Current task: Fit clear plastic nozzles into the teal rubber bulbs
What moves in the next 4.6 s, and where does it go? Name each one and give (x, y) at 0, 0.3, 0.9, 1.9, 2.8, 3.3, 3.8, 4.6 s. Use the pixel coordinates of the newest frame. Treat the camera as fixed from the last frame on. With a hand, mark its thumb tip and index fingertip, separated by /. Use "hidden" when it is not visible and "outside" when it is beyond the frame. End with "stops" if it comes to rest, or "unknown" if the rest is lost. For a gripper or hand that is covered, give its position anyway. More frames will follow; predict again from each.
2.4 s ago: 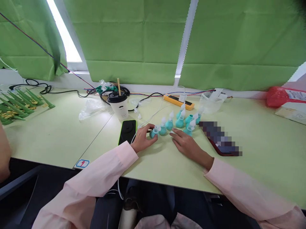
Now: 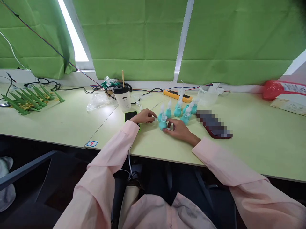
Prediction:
clear plastic nozzle collar: (172, 127) (171, 127) (171, 130) (173, 128) (170, 126) (170, 127) (173, 123) (172, 117)
small clear plastic insert: (156, 121) (155, 121) (155, 123) (149, 117) hidden hidden hidden hidden
left hand: (155, 120)/(158, 120) (156, 118)/(155, 122) (154, 127)/(156, 124) (151, 119)/(154, 118) (155, 118)/(154, 119) (157, 117)/(157, 118) (155, 116)/(157, 114) (168, 124)/(169, 121)
right hand: (164, 130)/(164, 123) (164, 130)/(165, 125) (171, 132)/(165, 123) (171, 129)/(169, 129) (173, 129)/(170, 127) (173, 129)/(170, 128) (173, 126)/(174, 123) (173, 121)/(172, 116)

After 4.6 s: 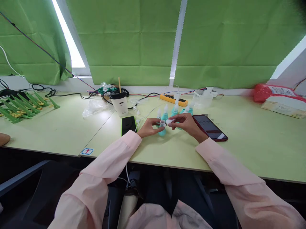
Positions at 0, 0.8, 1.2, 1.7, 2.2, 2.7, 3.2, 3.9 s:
teal rubber bulb with clear collar: (162, 130) (155, 134) (153, 133) (153, 134) (153, 134) (153, 134) (159, 129) (157, 135)
clear plastic nozzle collar: (169, 122) (168, 129) (166, 129) (166, 129) (166, 130) (165, 129) (166, 124) (164, 128)
left hand: (166, 129)/(167, 126) (165, 131)/(165, 133) (163, 132)/(162, 135) (164, 132)/(165, 135) (165, 133)/(165, 135) (165, 131)/(165, 134) (167, 135)/(162, 136) (168, 136)/(163, 138)
right hand: (170, 126)/(169, 121) (169, 131)/(168, 129) (168, 132)/(166, 129) (169, 131)/(166, 129) (169, 132)/(166, 130) (168, 131)/(165, 129) (167, 123)/(169, 125) (165, 129)/(168, 130)

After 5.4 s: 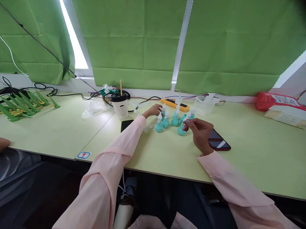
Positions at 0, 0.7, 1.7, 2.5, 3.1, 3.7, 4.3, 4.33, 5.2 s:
clear plastic nozzle collar: (185, 124) (171, 134) (150, 172) hidden hidden (167, 139) (166, 142) (167, 142) (169, 134)
small clear plastic insert: hidden (150, 128) (159, 137) hidden hidden (162, 138) (163, 137) (163, 137) (165, 136)
left hand: (163, 117)/(165, 111) (146, 131)/(149, 126) (160, 142)/(160, 139) (158, 135)/(158, 135) (152, 128)/(154, 128) (161, 139)/(162, 138) (164, 134)/(165, 135) stops
right hand: (187, 121)/(185, 125) (171, 132)/(172, 136) (164, 141)/(159, 138) (135, 221)/(129, 207) (147, 189)/(151, 181) (163, 143)/(166, 138) (169, 146)/(166, 143) (169, 146)/(166, 144) (169, 137)/(168, 134)

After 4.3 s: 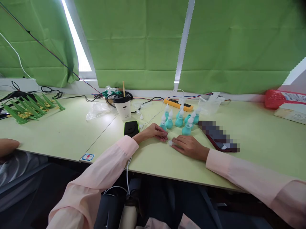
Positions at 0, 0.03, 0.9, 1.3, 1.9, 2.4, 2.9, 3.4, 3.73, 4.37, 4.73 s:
clear plastic nozzle collar: (170, 142) (171, 142) (173, 135) (174, 134) (175, 134) (175, 133) (176, 132) (174, 137) stops
small clear plastic insert: (167, 138) (167, 138) (169, 137) (170, 135) (172, 135) (172, 134) (173, 134) (170, 138) stops
left hand: (167, 135)/(169, 135) (168, 136)/(169, 135) (168, 136)/(169, 134) (169, 135)/(169, 133) (171, 135)/(172, 134) (171, 135)/(174, 132) (170, 135)/(175, 131) (169, 135)/(172, 135) (170, 135)/(173, 133) stops
right hand: (173, 147)/(170, 144) (174, 147)/(170, 144) (173, 138)/(172, 135) (173, 137)/(173, 134) (174, 135)/(174, 134) (175, 135)/(174, 133) (176, 135)/(174, 133) (172, 142)/(172, 136) stops

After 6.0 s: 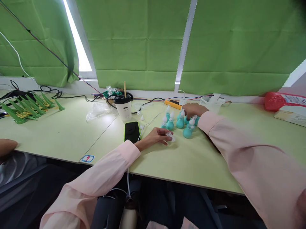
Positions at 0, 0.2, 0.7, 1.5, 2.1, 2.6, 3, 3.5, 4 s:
teal rubber bulb: (186, 119) (190, 106) (178, 150) (181, 145) (194, 135) (183, 145) (183, 144) stops
left hand: (172, 139)/(173, 135) (173, 140)/(174, 137) (170, 132)/(170, 135) (173, 144)/(175, 140) (171, 138)/(173, 130) (172, 138)/(172, 139) (173, 140)/(171, 144) (174, 140)/(173, 144) (175, 143)/(175, 143)
right hand: (188, 118)/(185, 115) (190, 107)/(192, 103) (177, 151)/(179, 149) (176, 146)/(179, 148) (189, 139)/(192, 130) (177, 146)/(180, 141) (178, 146)/(179, 141) (177, 145)/(180, 141) (174, 147)/(178, 140)

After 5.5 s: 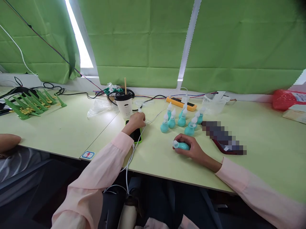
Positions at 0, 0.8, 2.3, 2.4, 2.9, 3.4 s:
clear plastic nozzle collar: (175, 144) (176, 138) (175, 140) (175, 140) (175, 136) (175, 134)
clear plastic nozzle tip: (144, 123) (168, 132) (170, 137) (170, 137) (169, 131) (168, 129)
left hand: (143, 124)/(145, 121) (168, 136)/(170, 131) (168, 137)/(170, 134) (168, 138)/(170, 135) (171, 132)/(172, 132) (170, 130)/(170, 132)
right hand: (175, 150)/(176, 144) (176, 145)/(176, 141) (175, 143)/(174, 143) (176, 144)/(175, 144) (175, 138)/(174, 138) (175, 136)/(174, 137)

